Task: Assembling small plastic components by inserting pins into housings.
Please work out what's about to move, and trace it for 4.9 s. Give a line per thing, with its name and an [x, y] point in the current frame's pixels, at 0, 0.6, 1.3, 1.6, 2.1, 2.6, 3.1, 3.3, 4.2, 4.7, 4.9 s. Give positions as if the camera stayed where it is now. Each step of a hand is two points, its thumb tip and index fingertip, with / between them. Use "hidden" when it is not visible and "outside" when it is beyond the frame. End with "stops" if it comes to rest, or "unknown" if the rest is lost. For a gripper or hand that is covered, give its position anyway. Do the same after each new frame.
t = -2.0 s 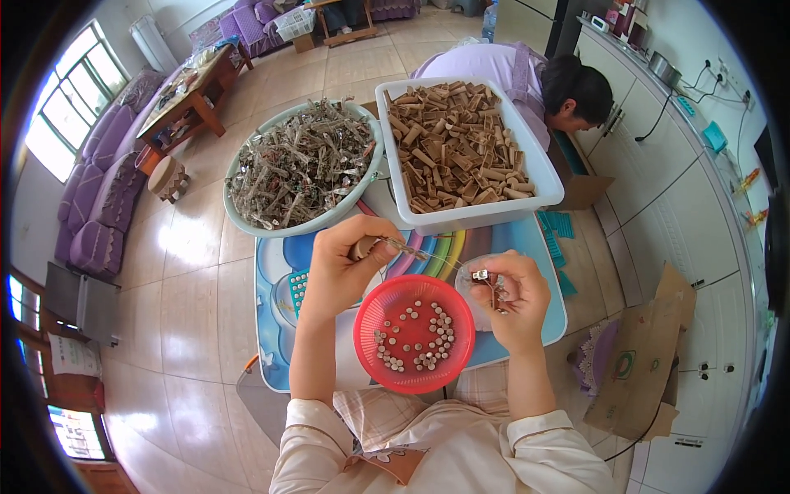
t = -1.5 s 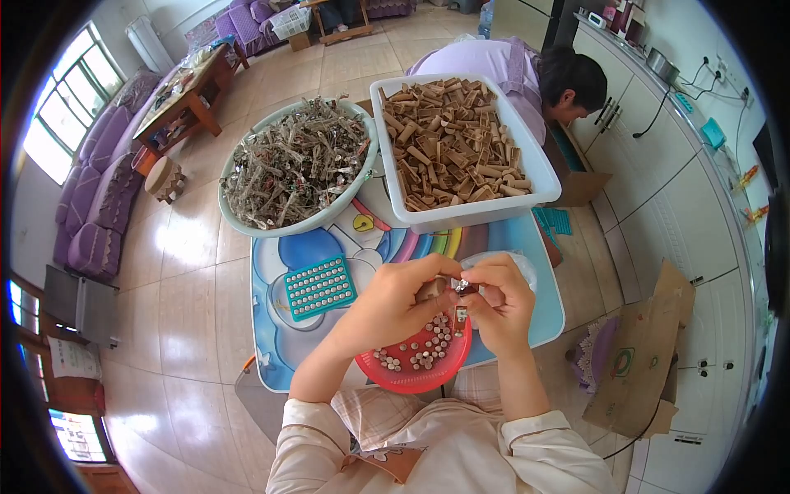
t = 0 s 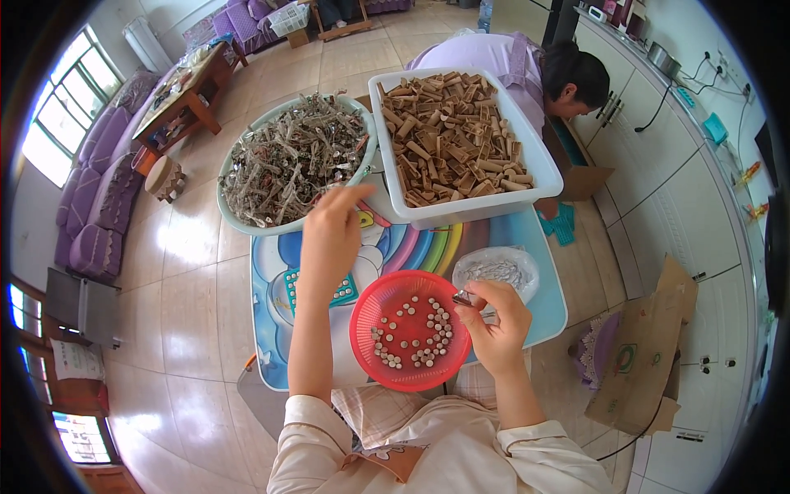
brown cork-shaped housing half: hidden hidden hidden [446, 269] [461, 262] [463, 268] [457, 256] [447, 262] [440, 251] [413, 228] [415, 231]
LED wire bundle with contacts: [469, 303] [467, 318] [476, 298] [475, 297] [470, 275] [472, 276] [459, 260] [449, 262] [440, 252] [415, 254] [420, 275]
left hand: [361, 209]/[371, 189] [446, 323]/[461, 304] [455, 271]/[450, 266] [440, 241]/[462, 247] [458, 267]/[476, 247] [464, 280]/[480, 253] [458, 269]/[470, 235] [445, 260]/[456, 229] [425, 240]/[440, 216] [408, 222]/[417, 194] [411, 225]/[424, 199]
right hand: [456, 308]/[471, 287] [452, 329]/[473, 304] [472, 299]/[487, 299] [478, 293]/[487, 294] [474, 286]/[484, 283] [474, 289]/[485, 284] [466, 283]/[474, 273] [460, 284]/[470, 274] [449, 277]/[458, 256] [430, 315]/[432, 302] [429, 328]/[427, 320]

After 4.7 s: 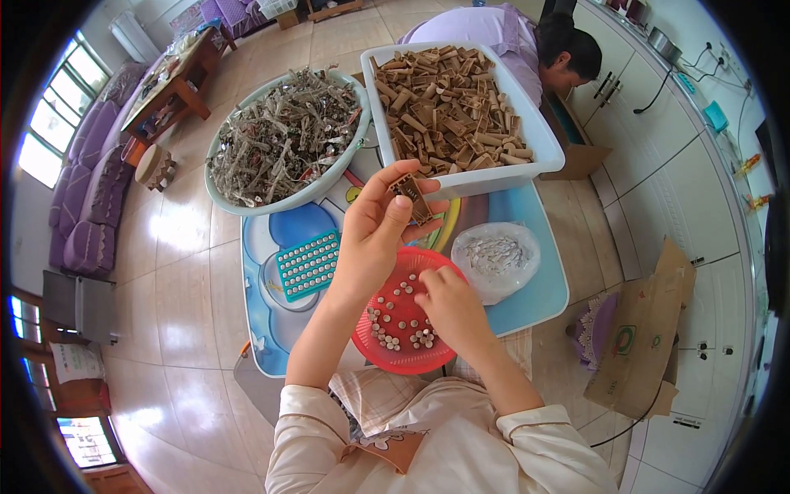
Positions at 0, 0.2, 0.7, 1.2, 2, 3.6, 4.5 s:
brown cork-shaped housing half: [411, 200] [414, 203] [411, 229] [419, 228] [425, 225] [415, 233] [394, 214]
LED wire bundle with contacts: [413, 228] [420, 250] [416, 250] [422, 245] hidden [397, 277] [375, 263]
left hand: [406, 193]/[415, 165] [410, 197]/[423, 169] [409, 236]/[428, 204] [415, 237]/[433, 207] [420, 238]/[439, 205] [417, 220]/[434, 199] [393, 205]/[410, 186]
right hand: [429, 294]/[431, 279] [428, 307]/[426, 299] [435, 278]/[441, 261] [429, 263]/[433, 240] [443, 218]/[449, 203] [434, 224]/[433, 206] [430, 293]/[423, 279]

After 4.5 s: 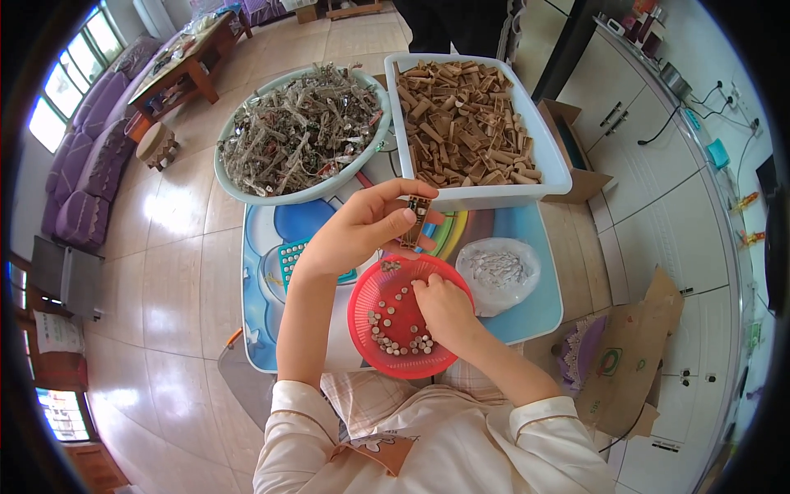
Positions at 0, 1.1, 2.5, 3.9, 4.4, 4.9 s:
brown cork-shaped housing half: [415, 220] [433, 229] [410, 211] [429, 245] [430, 236] [419, 221]
LED wire bundle with contacts: [391, 266] [409, 271] [391, 261] hidden [418, 277] hidden
left hand: [417, 210]/[432, 194] [438, 221]/[454, 207] [408, 202]/[427, 185] [436, 241]/[443, 229] [449, 234]/[452, 228] [427, 208]/[441, 198]
right hand: [430, 300]/[425, 287] [455, 232]/[455, 209] [436, 268]/[437, 264] [447, 239]/[449, 212] [448, 226]/[436, 202] [476, 135]/[479, 137]

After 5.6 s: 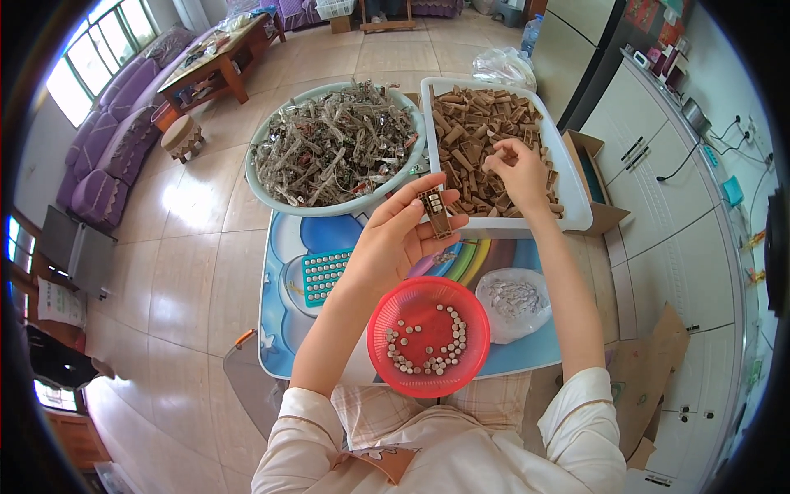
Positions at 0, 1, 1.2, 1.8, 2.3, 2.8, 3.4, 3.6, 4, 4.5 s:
brown cork-shaped housing half: [436, 212] [436, 211] [444, 218] [451, 223] [448, 245] [434, 283] [419, 218] [419, 214] [419, 212] [427, 220]
brown cork-shaped housing cover: hidden [453, 217] [460, 221] [464, 225] [459, 245] [444, 283] [423, 216] [424, 214] [424, 212] [432, 221]
LED wire bundle with contacts: hidden hidden hidden hidden hidden hidden [419, 285] [427, 283] [431, 282] [439, 287]
left hand: [421, 197]/[441, 178] [435, 215]/[447, 184] [444, 225]/[458, 195] [451, 232]/[457, 201] [465, 254]/[466, 214] [446, 301]/[463, 261] [399, 198]/[428, 182] [398, 198]/[422, 185] [395, 194]/[425, 185] [404, 200]/[435, 190]
right hand: [490, 161]/[497, 152] [448, 234]/[467, 208] [455, 240]/[471, 209] [460, 246]/[478, 222] [453, 256]/[464, 233] [434, 294]/[439, 270] [542, 285]/[547, 273] [505, 297]/[507, 286] [505, 294]/[506, 285] [530, 289]/[525, 280]

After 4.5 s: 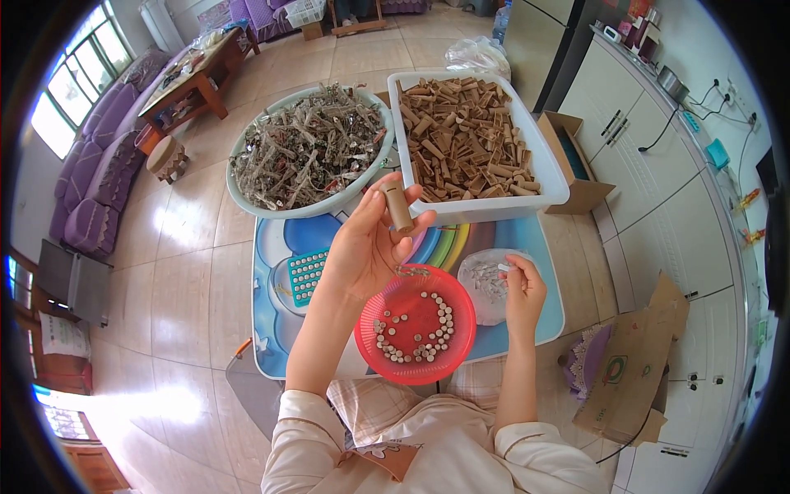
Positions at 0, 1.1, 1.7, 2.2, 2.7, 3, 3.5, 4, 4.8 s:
brown cork-shaped housing half: [395, 207] [442, 266] [436, 259] [451, 323] [448, 335] [449, 328] [438, 309] [465, 298] [429, 279]
brown cork-shaped housing cover: [400, 207] [445, 263] [438, 253] [455, 317] [452, 332] [453, 326] [442, 305] [468, 296] [435, 276]
LED wire bundle with contacts: [413, 270] [472, 265] [446, 319] [417, 383] [427, 405] [425, 403] [472, 375] [464, 365] [397, 355]
small white plastic tab: [505, 268] [488, 267] [489, 251] hidden hidden hidden hidden hidden hidden
left hand: [370, 190]/[399, 178] [430, 234]/[462, 250] [449, 268]/[447, 242] [463, 346]/[471, 309] [461, 360]/[464, 318] [467, 350]/[464, 312] [467, 336]/[460, 292] [475, 314]/[460, 279] [416, 288]/[427, 230]
right hand: [512, 268]/[506, 259] [498, 259]/[496, 259] [504, 243]/[497, 251] [513, 269]/[487, 267] [495, 271]/[468, 274] [497, 265]/[472, 271] [504, 250]/[478, 255] [500, 250]/[480, 256] [459, 311]/[461, 296]

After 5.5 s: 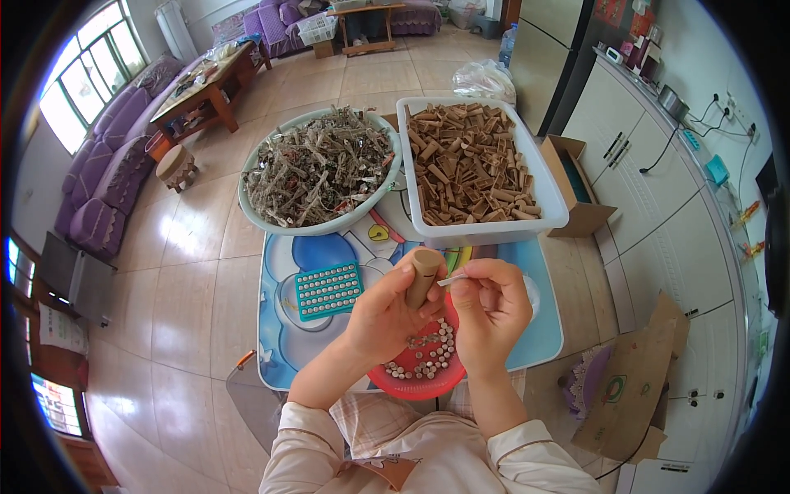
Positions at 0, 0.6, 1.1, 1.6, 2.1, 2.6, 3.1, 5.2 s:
brown cork-shaped housing half: [418, 278] [422, 277] [426, 282] [242, 277] hidden hidden hidden hidden
brown cork-shaped housing cover: [425, 278] [427, 277] [431, 282] [246, 274] hidden hidden hidden hidden
LED wire bundle with contacts: [420, 343] [418, 340] [424, 338] [315, 296] hidden hidden hidden hidden
left hand: [405, 265]/[438, 270] [410, 264]/[443, 258] [422, 275]/[443, 262] [247, 293]/[244, 241] [227, 370]/[223, 372] [235, 379]/[232, 377] [323, 247]/[317, 226] [444, 239]/[439, 236]
right hand: [453, 286]/[466, 269] [444, 277]/[454, 277] [439, 283]/[449, 275] [524, 180]/[525, 177] [526, 178]/[529, 172] [516, 179]/[516, 173] [507, 186]/[512, 177] [462, 239]/[455, 204]

